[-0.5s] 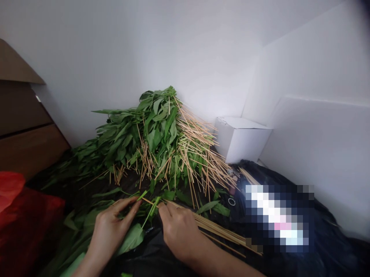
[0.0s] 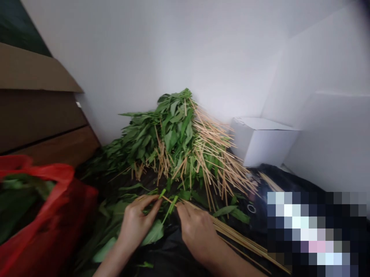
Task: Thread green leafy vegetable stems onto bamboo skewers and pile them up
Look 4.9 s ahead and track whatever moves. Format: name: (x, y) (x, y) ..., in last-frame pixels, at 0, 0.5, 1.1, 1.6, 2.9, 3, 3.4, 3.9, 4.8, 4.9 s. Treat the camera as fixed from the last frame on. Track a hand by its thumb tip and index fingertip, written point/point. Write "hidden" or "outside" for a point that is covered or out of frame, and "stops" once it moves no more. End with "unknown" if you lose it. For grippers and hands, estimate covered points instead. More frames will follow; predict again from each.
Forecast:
bamboo skewer with threaded greens: (173, 202) (170, 204) (166, 206) (168, 207) (168, 210) (170, 207) (171, 204) (172, 206) (171, 210) (171, 210)
green leafy stem: (161, 195) (166, 202) (160, 204) (165, 206) (168, 208) (170, 205) (171, 202) (170, 207) stops
green leafy stem: hidden hidden hidden hidden hidden (141, 187) (146, 191) (143, 194) stops
left hand: (161, 202)/(160, 199) (165, 208)/(168, 205) (161, 201)/(163, 207) (154, 198)/(162, 206) (147, 196)/(150, 191) (144, 192)/(147, 186) (152, 195)/(151, 190) (145, 195)/(144, 191) (146, 195)/(144, 193) (147, 196)/(148, 194)
right hand: (185, 218)/(175, 208) (184, 218)/(173, 208) (185, 220)/(172, 208) (184, 217)/(172, 208) (180, 224)/(178, 227) (181, 221)/(179, 224) (183, 217)/(180, 219) (183, 215)/(178, 220) (182, 217)/(175, 219) (182, 218)/(176, 220)

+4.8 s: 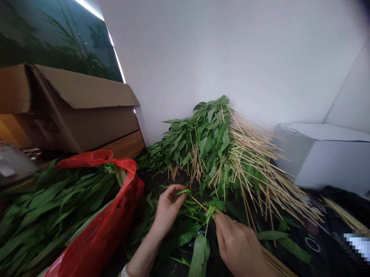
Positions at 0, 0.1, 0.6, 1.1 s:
green leafy stem: (182, 192) (183, 193) (175, 187) (178, 191)
left hand: (187, 194)/(185, 191) (187, 195)/(188, 192) (176, 189)/(176, 186) (183, 189)/(187, 186)

